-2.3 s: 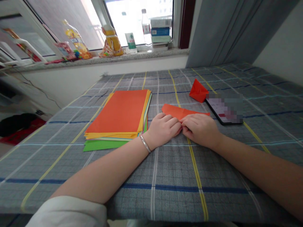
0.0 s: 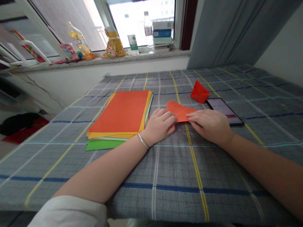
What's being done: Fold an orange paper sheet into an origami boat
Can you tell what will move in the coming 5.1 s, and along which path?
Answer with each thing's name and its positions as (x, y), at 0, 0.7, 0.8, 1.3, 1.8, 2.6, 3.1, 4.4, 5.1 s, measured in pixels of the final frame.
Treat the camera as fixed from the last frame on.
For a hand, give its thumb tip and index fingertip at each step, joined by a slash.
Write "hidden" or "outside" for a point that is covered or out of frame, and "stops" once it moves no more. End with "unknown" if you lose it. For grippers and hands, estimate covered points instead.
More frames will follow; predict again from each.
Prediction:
orange paper sheet being folded: (179, 113) (178, 113) (178, 113) (179, 112) (179, 112) (181, 116) (175, 121) (183, 127) (183, 127)
left hand: (175, 123)/(175, 123) (174, 125)/(174, 124) (173, 125)/(172, 124) (165, 122)/(166, 121) (169, 119)/(167, 121) (165, 114)/(165, 110) (161, 114)/(161, 105) (175, 127)/(181, 121) (176, 143)/(183, 129)
right hand: (190, 121)/(188, 120) (186, 125)/(185, 126) (187, 124)/(186, 125) (191, 120)/(189, 123) (191, 121)/(189, 121) (192, 116)/(190, 106) (190, 117)/(187, 108) (188, 122)/(182, 116) (184, 132)/(179, 119)

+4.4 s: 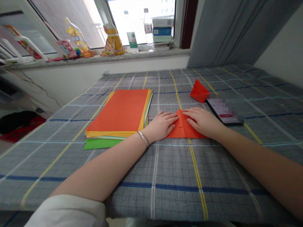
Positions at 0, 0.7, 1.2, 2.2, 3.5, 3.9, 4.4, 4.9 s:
left hand: (174, 126)/(180, 120) (176, 142)/(182, 128) (177, 136)/(180, 126) (170, 127)/(176, 126) (169, 120)/(173, 115) (180, 141)/(185, 125) stops
right hand: (187, 121)/(182, 115) (184, 131)/(179, 118) (189, 134)/(182, 127) (194, 127)/(195, 131) (191, 118)/(191, 119) stops

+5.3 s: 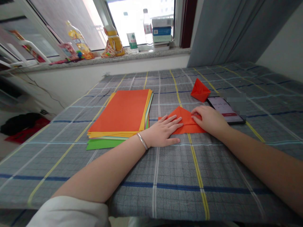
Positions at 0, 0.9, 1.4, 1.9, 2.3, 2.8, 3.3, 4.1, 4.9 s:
orange paper sheet being folded: (183, 122) (183, 122) (183, 121) (185, 121) (185, 121) (186, 121) (185, 121) (182, 115) (183, 116)
left hand: (180, 142)/(184, 125) (179, 143)/(181, 125) (179, 141)/(182, 125) (179, 134)/(184, 124) (179, 134)/(185, 124) (178, 134)/(184, 124) (175, 135)/(182, 125) (180, 130)/(180, 119) (173, 123)/(164, 126)
right hand: (193, 116)/(191, 116) (190, 127)/(186, 127) (196, 126)/(192, 127) (191, 121)/(191, 109) (193, 122)/(193, 111) (203, 121)/(195, 113) (208, 118)/(195, 114) (183, 127)/(181, 119) (196, 122)/(200, 125)

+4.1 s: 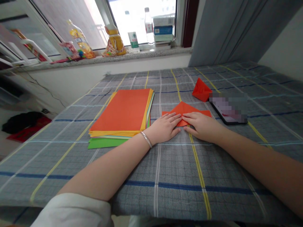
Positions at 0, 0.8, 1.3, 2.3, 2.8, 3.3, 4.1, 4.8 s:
orange paper sheet being folded: (183, 114) (184, 116) (184, 116) (183, 115) (181, 110) (194, 102) (181, 110) (187, 120)
left hand: (181, 130)/(181, 118) (174, 123)/(165, 125) (172, 123)/(163, 125) (176, 127)/(173, 112) (157, 104)/(165, 104) (174, 114)/(170, 103) (166, 111)/(166, 100) (174, 120)/(175, 113)
right hand: (184, 127)/(182, 119) (197, 121)/(201, 124) (205, 121)/(207, 128) (193, 123)/(188, 112) (197, 114)/(198, 115) (195, 109)/(190, 103) (203, 102)/(191, 104) (203, 107)/(205, 104)

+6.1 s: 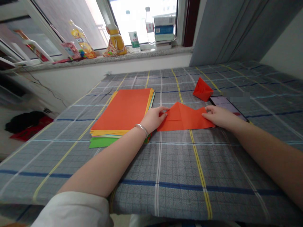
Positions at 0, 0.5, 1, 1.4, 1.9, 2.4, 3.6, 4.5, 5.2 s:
left hand: (166, 115)/(169, 111) (176, 126)/(181, 119) (179, 133)/(179, 118) (171, 127)/(171, 124) (167, 121)/(165, 124) (167, 120)/(164, 122) (163, 118)/(162, 114) (181, 135)/(185, 121) (181, 131)/(185, 116)
right hand: (202, 115)/(201, 115) (195, 119)/(190, 111) (189, 132)/(183, 118) (197, 128)/(188, 124) (201, 118)/(201, 122) (194, 117)/(196, 118) (195, 118)/(197, 117) (198, 115)/(198, 116) (200, 118)/(202, 117)

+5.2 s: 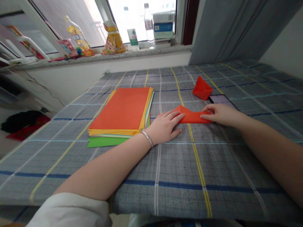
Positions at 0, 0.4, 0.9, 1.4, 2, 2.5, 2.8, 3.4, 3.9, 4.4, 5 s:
left hand: (181, 130)/(184, 115) (169, 121)/(168, 119) (166, 116)/(164, 117) (162, 118)/(159, 118) (162, 117)/(161, 116) (178, 131)/(186, 121) (181, 135)/(187, 121) (181, 135)/(187, 122) (179, 130)/(185, 122) (172, 121)/(181, 117) (171, 116)/(171, 107)
right hand: (200, 117)/(202, 116) (199, 120)/(198, 119) (195, 116)/(196, 117) (195, 116)/(195, 116) (195, 116)/(196, 116) (195, 116)/(196, 116) (195, 115)/(196, 116) (204, 110)/(199, 111) (194, 123)/(193, 125) (195, 119)/(195, 121) (192, 115)/(192, 114)

